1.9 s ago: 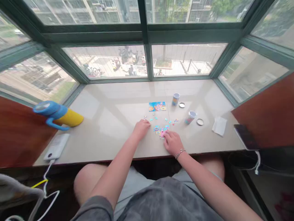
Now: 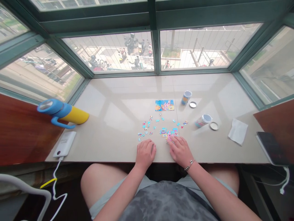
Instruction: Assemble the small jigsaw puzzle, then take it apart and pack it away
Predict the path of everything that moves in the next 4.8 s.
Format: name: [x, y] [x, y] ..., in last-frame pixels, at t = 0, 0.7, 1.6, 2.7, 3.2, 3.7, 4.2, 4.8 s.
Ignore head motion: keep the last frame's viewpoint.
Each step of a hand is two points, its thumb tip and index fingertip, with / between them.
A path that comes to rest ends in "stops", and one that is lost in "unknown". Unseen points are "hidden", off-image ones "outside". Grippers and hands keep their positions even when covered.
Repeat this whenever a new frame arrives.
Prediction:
small multicolored puzzle piece: [144, 135] [144, 135] hidden [146, 135] [159, 130] stops
left hand: [154, 147]/[155, 145] [153, 146]/[154, 145] [148, 142]/[150, 138] [147, 138]/[146, 138] [157, 131]/[158, 132] stops
right hand: [173, 149]/[167, 140] [171, 150]/[165, 143] [171, 151]/[167, 146] [172, 150]/[170, 147] stops

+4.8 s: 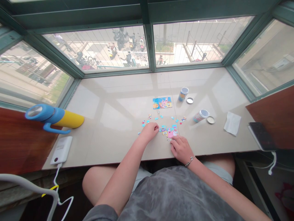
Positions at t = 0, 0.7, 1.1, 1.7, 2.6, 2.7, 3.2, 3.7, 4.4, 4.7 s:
small multicolored puzzle piece: [158, 128] [149, 128] [144, 127] hidden hidden hidden hidden hidden hidden hidden
blue and pink puzzle piece: hidden hidden hidden hidden [138, 138] [138, 138] [138, 136] [138, 136] [154, 132] [156, 130]
left hand: [158, 130]/[159, 130] [148, 129]/[149, 129] [144, 129]/[146, 129] [150, 126]/[153, 125] [136, 137]/[138, 137] [137, 136]/[139, 136] [137, 136]/[140, 135] [138, 136]/[138, 135] [152, 133]/[154, 132] [155, 130]/[158, 130]

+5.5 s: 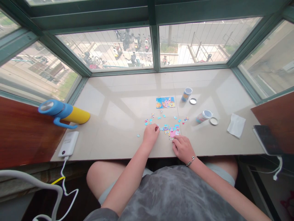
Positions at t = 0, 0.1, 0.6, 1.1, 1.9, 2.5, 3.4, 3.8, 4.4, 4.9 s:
left hand: [157, 130]/[159, 130] [156, 129]/[158, 129] [157, 126]/[157, 126] [155, 125]/[156, 125] [158, 125]/[158, 124] [157, 126]/[159, 126] [144, 132]/[145, 132] [138, 137]/[139, 136] [134, 137]/[136, 135] [150, 124]/[149, 123]

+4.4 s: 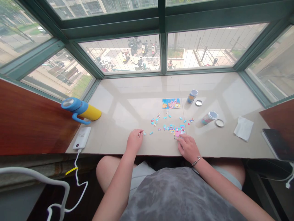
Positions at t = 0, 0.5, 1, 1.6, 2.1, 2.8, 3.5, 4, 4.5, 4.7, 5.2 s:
blue patterned puzzle piece: [157, 119] [157, 119] [158, 120] [168, 124] [168, 124] [170, 124] stops
left hand: [142, 133]/[143, 132] [157, 122]/[156, 121] [158, 122]/[157, 121] [167, 125]/[169, 124] stops

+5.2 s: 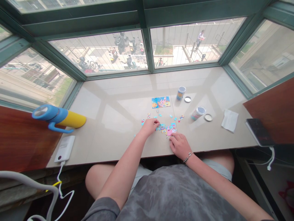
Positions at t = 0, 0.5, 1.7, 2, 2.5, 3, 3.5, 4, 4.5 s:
left hand: [159, 125]/[160, 125] [159, 125]/[160, 126] [129, 134]/[130, 134] [132, 134]/[134, 134] [133, 134]/[135, 134] [165, 122]/[169, 122] [165, 118]/[165, 119] [166, 120]/[164, 119] [158, 121]/[158, 121]

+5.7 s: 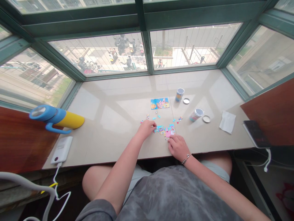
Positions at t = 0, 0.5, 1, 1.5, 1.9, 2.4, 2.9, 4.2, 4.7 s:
left hand: [155, 128]/[156, 128] [154, 128]/[156, 130] [154, 131]/[156, 132] [155, 133]/[158, 130] [153, 144]/[156, 141] [133, 139]/[132, 138] [132, 137]/[133, 135] [147, 133]/[146, 137] [148, 137]/[148, 137]

